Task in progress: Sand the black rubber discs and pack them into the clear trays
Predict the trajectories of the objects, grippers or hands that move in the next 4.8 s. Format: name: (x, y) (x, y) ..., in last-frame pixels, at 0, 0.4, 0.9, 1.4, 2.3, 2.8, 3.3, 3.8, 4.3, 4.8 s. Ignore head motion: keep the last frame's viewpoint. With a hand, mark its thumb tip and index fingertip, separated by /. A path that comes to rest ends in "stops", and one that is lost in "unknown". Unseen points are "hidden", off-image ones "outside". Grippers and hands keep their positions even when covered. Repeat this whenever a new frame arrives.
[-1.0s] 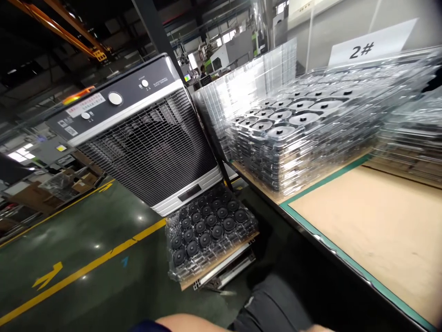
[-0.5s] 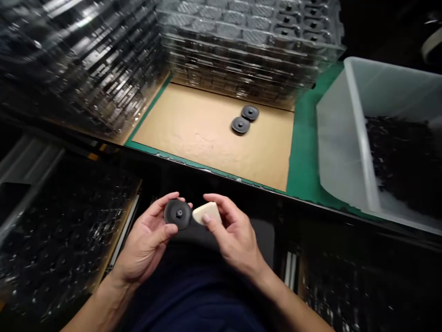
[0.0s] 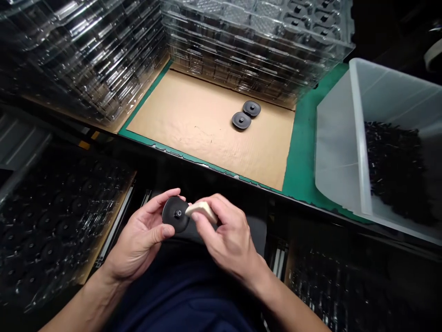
black rubber disc: (176, 214) (175, 215) (177, 216) (176, 224) (172, 237) (172, 233) (168, 203) (173, 219) (176, 206) (170, 207)
cream sanding block: (201, 211) (195, 222) (197, 221) (190, 213) (178, 229) (182, 222) (187, 216) (189, 212) (193, 215) (191, 204)
left hand: (177, 223)/(175, 191) (167, 201)/(178, 193) (169, 201)/(182, 195) (173, 207)/(190, 202) (175, 211)/(194, 219) (176, 212)/(187, 224) (166, 207)/(167, 189) (171, 209)/(181, 198) (175, 211)/(175, 189) (165, 211)/(170, 189)
right hand: (198, 216)/(191, 216) (193, 217)/(193, 227) (195, 220)/(198, 229) (192, 217)/(184, 213) (187, 227)/(173, 222) (188, 223)/(176, 220) (181, 215)/(187, 226) (190, 215)/(182, 214) (189, 209)/(193, 221) (188, 204)/(187, 211)

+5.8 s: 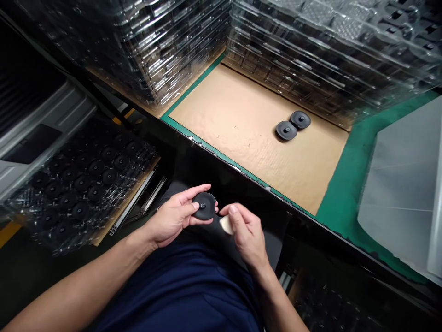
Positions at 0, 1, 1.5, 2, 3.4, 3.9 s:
black rubber disc: (204, 206) (211, 214) (206, 222) (218, 218) (209, 208) (209, 208)
cream sanding block: (227, 223) (221, 236) (215, 241) (234, 233) (226, 218) (226, 219)
left hand: (205, 203)/(210, 186) (213, 209)/(217, 198) (221, 208)/(217, 209) (217, 207)/(223, 207) (205, 207)/(210, 189) (205, 208)/(209, 189)
right hand: (230, 205)/(220, 214) (223, 211)/(215, 231) (216, 215)/(215, 237) (227, 203)/(221, 225) (227, 226)/(226, 208) (226, 226)/(227, 208)

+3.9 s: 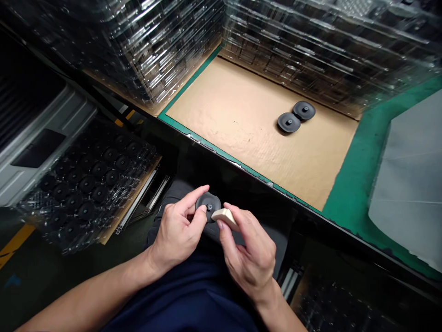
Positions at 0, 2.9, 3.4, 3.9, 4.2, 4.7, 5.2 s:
black rubber disc: (209, 207) outside hidden hidden hidden hidden hidden
black rubber disc: (289, 123) (289, 123) (289, 123) (289, 123) (289, 121) (246, 188) (213, 214)
cream sanding block: (225, 218) hidden hidden (316, 167) (320, 170) (275, 198) (224, 231)
left hand: (204, 206)/(208, 187) outside unknown

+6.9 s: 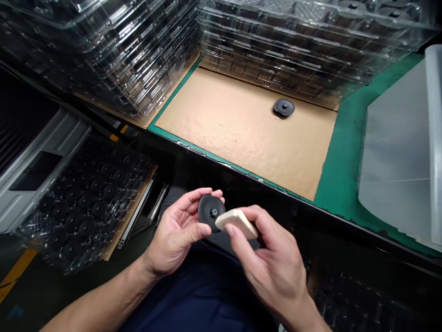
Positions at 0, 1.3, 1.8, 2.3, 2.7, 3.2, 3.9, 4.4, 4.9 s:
black rubber disc: (211, 212) (209, 224) (213, 229) (212, 223) (210, 211) (214, 208) (213, 209) (209, 214) (207, 232)
cream sanding block: (236, 222) (229, 235) (233, 223) (234, 230) (230, 224) (233, 217) (227, 223) (229, 209) (210, 223)
left hand: (214, 224)/(212, 191) (204, 203)/(221, 208) (209, 208)/(226, 213) (209, 206)/(224, 210) (206, 199)/(218, 193) (209, 205)/(214, 190) (213, 221)/(213, 194) (201, 212)/(209, 193) (206, 207)/(218, 211)
right hand: (235, 219)/(232, 221) (227, 230)/(226, 239) (231, 227)/(227, 231) (231, 228)/(225, 229) (229, 222)/(224, 226) (227, 214)/(225, 223) (223, 216)/(225, 231) (225, 210)/(223, 214) (219, 222)/(213, 220)

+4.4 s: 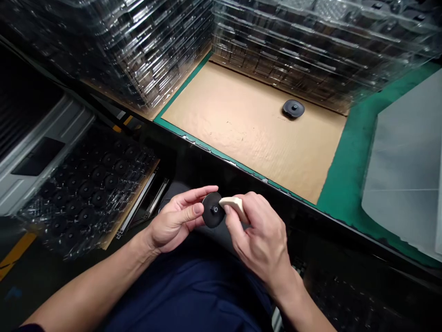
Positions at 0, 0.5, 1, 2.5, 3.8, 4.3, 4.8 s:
black rubber disc: (213, 209) (209, 228) (213, 199) (222, 203) outside hidden hidden
cream sanding block: (233, 207) (214, 219) (233, 210) (233, 234) (233, 109) (233, 108) hidden
left hand: (207, 207)/(214, 189) (210, 203)/(221, 208) (213, 213)/(211, 179) (241, 202)/(231, 190) outside outside (298, 104)/(311, 108)
right hand: (229, 207)/(228, 211) (224, 218)/(217, 216) (227, 206)/(225, 212) (236, 206)/(230, 228) (232, 112)/(232, 99) (232, 112)/(232, 102) (231, 118)/(227, 105)

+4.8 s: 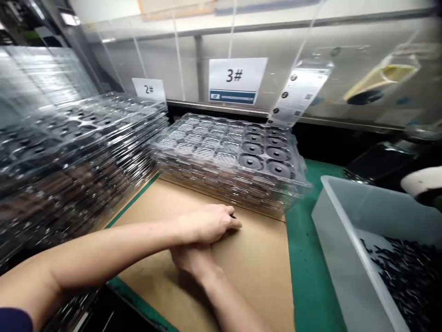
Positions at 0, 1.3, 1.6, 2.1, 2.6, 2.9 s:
black rubber disc: (232, 219) outside outside outside outside outside
left hand: (226, 229)/(242, 229) outside outside outside unknown
right hand: (170, 240)/(167, 225) outside outside outside outside outside

